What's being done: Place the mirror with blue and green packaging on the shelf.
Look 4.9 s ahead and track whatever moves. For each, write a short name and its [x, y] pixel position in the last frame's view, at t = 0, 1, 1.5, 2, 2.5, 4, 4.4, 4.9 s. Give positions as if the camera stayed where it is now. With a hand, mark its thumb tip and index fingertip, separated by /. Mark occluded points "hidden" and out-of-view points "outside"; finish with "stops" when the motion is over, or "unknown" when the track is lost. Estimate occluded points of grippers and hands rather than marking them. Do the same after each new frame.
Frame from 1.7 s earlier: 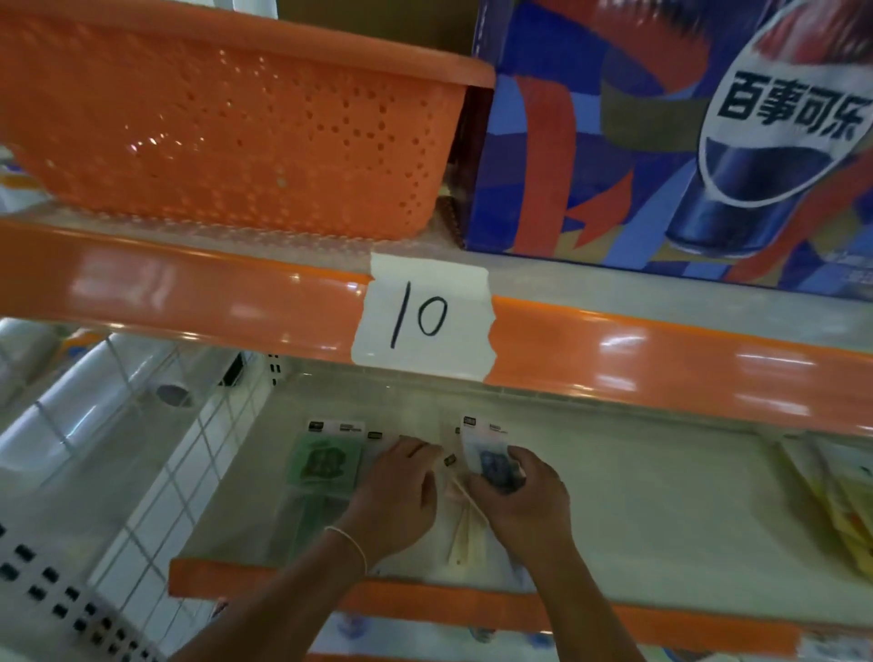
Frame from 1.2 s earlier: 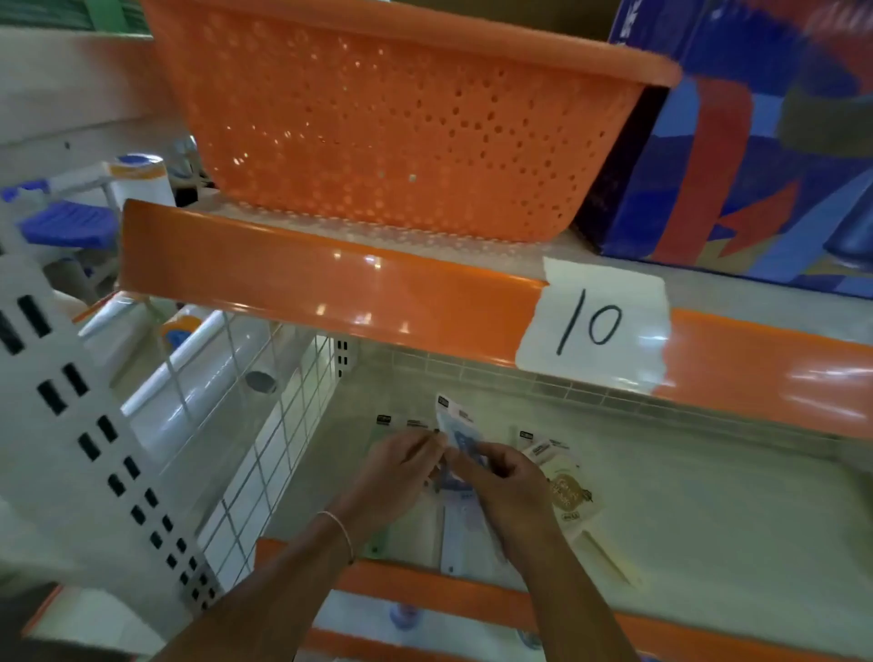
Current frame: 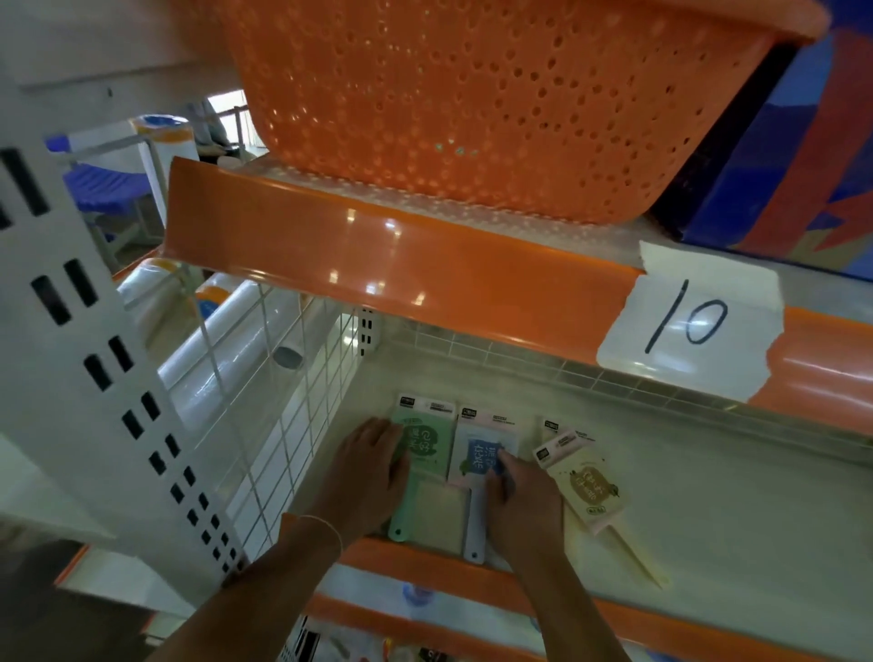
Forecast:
yellow square hand mirror: [592, 487] [592, 487] [592, 487] [592, 487] [592, 487] [758, 534] [719, 506] [583, 479]
left hand: [412, 449]/[399, 426] [408, 450]/[398, 421] [407, 453]/[397, 422] [407, 453]/[397, 424] [405, 455]/[397, 429] [692, 548]/[670, 514] [647, 509]/[648, 491] [515, 469]/[524, 451]
right hand: [492, 468]/[491, 456] [469, 476]/[493, 456] [470, 476]/[494, 451] [488, 474]/[487, 462] [490, 482]/[490, 465] [696, 545]/[700, 509] [664, 520]/[682, 482] [587, 479]/[585, 466]

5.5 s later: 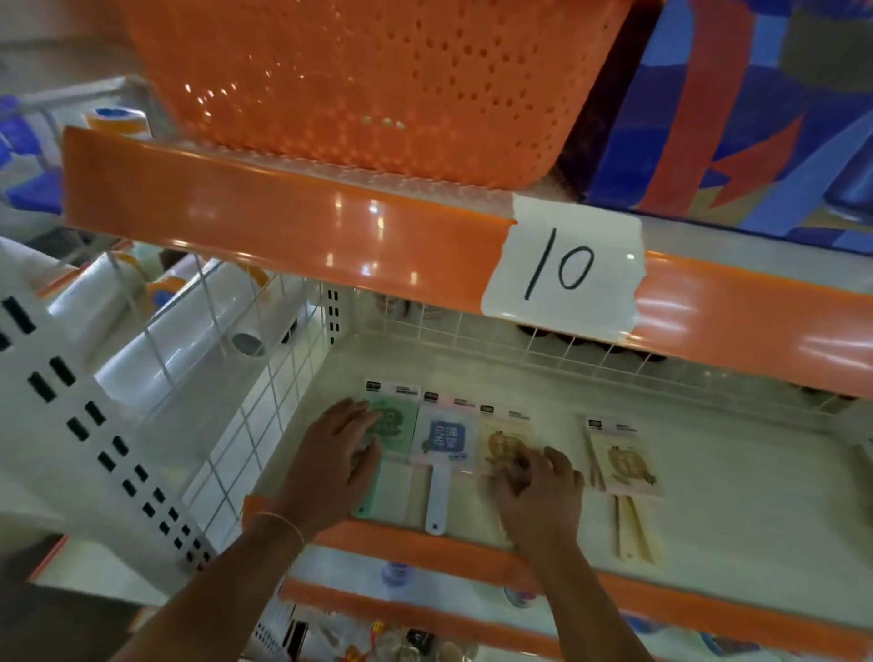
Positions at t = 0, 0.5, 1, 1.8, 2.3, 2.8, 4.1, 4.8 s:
yellow square hand mirror: [629, 465] [629, 465] [629, 465] [622, 461] [623, 462] [594, 445] [530, 442] [510, 448]
left hand: [377, 440]/[376, 417] [392, 457]/[388, 429] [395, 456]/[389, 432] [394, 451]/[390, 431] [467, 483]/[456, 463] stops
right hand: [503, 469]/[521, 449] [497, 469]/[519, 456] [501, 470]/[517, 456] [589, 477]/[619, 461] [600, 484]/[637, 464] [591, 463]/[607, 450] [540, 439]/[553, 415] [524, 458]/[529, 442]

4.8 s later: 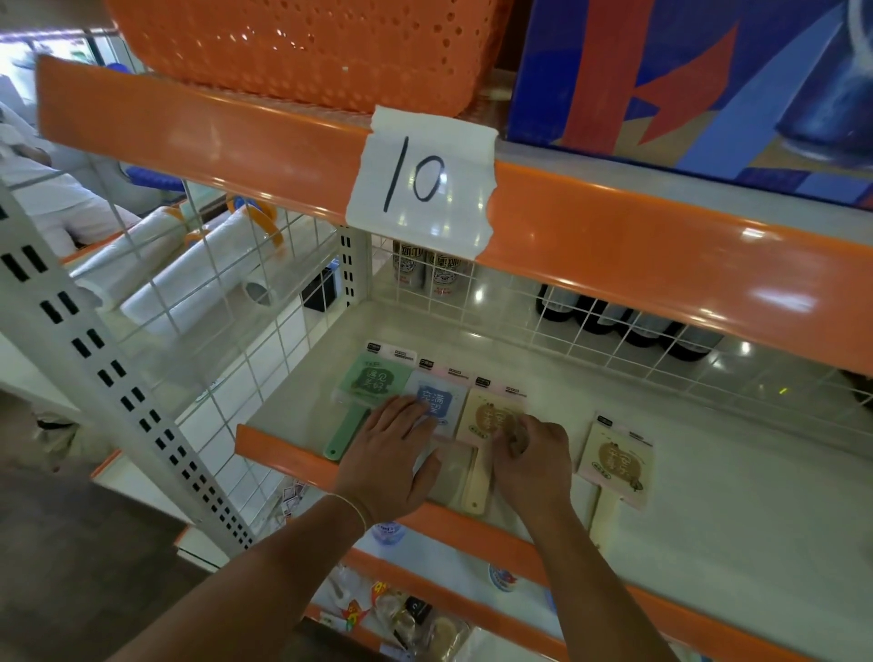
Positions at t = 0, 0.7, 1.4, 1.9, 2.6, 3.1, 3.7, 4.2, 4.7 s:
yellow square hand mirror: [618, 464] [618, 464] [618, 466] [617, 476] [576, 449] [536, 430] [505, 420] [492, 425] [490, 425]
right hand: [502, 433]/[514, 419] [514, 438]/[518, 426] [574, 458]/[603, 455] [572, 467]/[629, 460] [555, 432]/[580, 425] [550, 434]/[566, 412] [513, 423]/[543, 402] [496, 430]/[521, 413] [527, 440]/[528, 425]

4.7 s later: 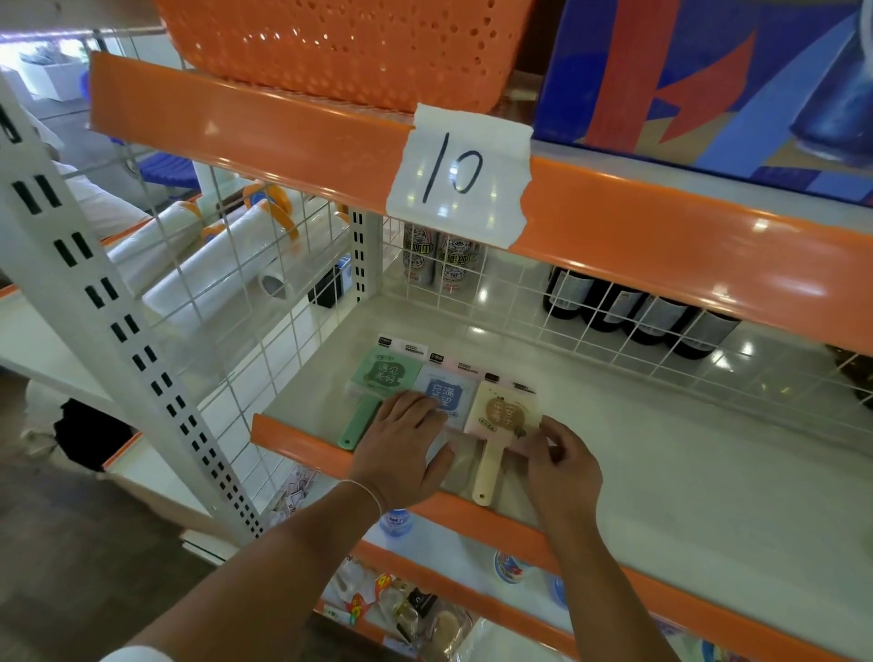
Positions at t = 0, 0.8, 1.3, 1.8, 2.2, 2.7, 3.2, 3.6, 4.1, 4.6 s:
left hand: [449, 441]/[440, 422] [450, 441]/[439, 422] [448, 442]/[440, 421] [448, 443]/[438, 424] [449, 442]/[439, 423] [449, 443]/[439, 422] [460, 462]/[456, 437] [460, 460]/[451, 431] stops
right hand: [536, 433]/[537, 418] [533, 434]/[530, 415] [499, 476]/[506, 465] [485, 482]/[504, 445] [491, 475]/[505, 443] [498, 463]/[504, 447] [496, 461]/[505, 447] [497, 461]/[504, 444] [504, 456]/[507, 446] [503, 457]/[507, 447]

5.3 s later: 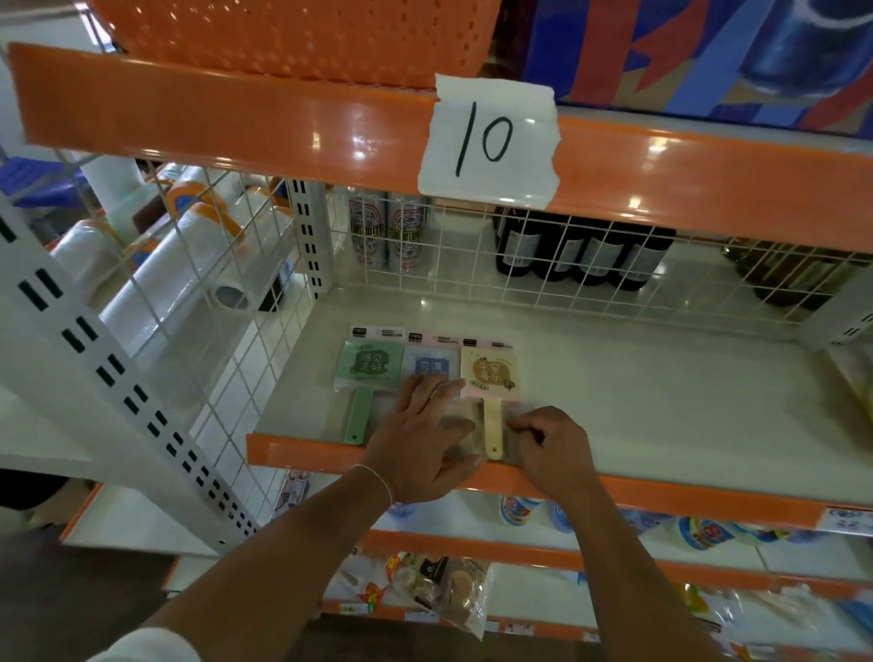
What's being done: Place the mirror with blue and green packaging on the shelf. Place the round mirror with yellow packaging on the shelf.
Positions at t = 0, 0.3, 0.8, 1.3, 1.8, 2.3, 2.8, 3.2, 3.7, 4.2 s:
left hand: [475, 451]/[461, 431] [477, 467]/[467, 440] [477, 469]/[472, 441] [475, 473]/[475, 441] [471, 444]/[463, 411] [542, 437]/[536, 435] [829, 540]/[825, 533] outside outside outside
right hand: [522, 431]/[506, 423] [523, 433]/[507, 429] [508, 436]/[505, 430] [504, 437]/[504, 430] [514, 423]/[512, 429] [609, 435]/[598, 426] [855, 592]/[849, 594] outside outside outside

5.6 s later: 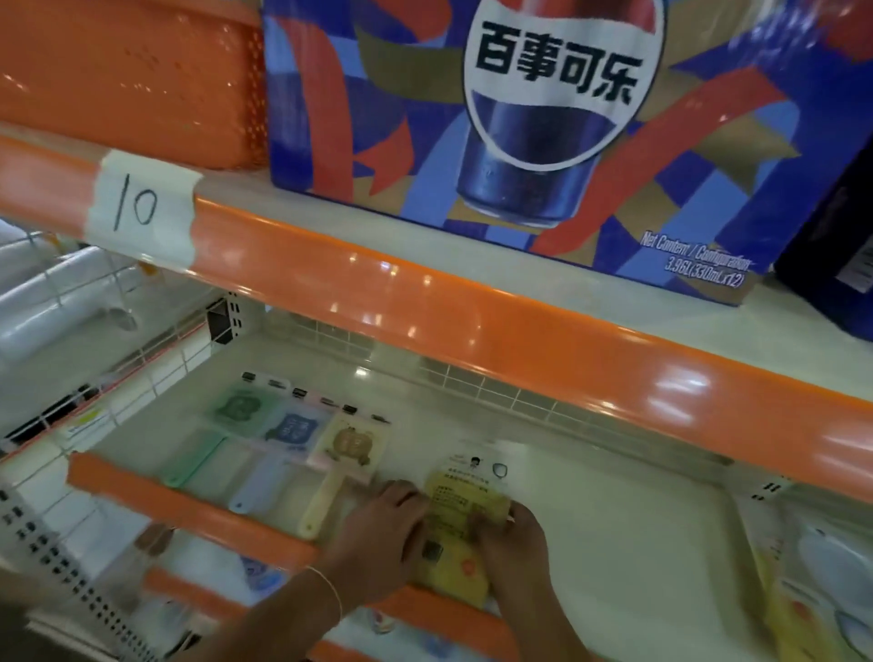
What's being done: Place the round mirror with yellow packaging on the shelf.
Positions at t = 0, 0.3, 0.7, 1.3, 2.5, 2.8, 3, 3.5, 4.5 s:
green-rimmed round mirror in yellow packaging: [464, 520] [462, 519] [469, 504] [455, 501] [424, 488] [417, 488] [416, 489] [418, 493] [462, 512]
blue-rimmed round mirror in yellow packaging: [836, 594] [836, 594] [836, 594] [836, 594] [836, 594] [836, 594] [836, 594] [836, 594] [860, 613]
left hand: [425, 522]/[430, 514] [446, 547]/[439, 513] [449, 584]/[430, 463] [431, 552]/[431, 533] [424, 549]/[412, 535] [425, 548]/[416, 535] [424, 549]/[414, 536] [434, 547]/[424, 546] [798, 643]/[770, 597]
right hand: [479, 520]/[480, 507] [476, 511]/[479, 514] [470, 461]/[467, 436] [455, 520]/[463, 507] [427, 513]/[432, 484] [426, 522]/[425, 499] [424, 518]/[426, 501] [439, 525]/[433, 503] [815, 629]/outside

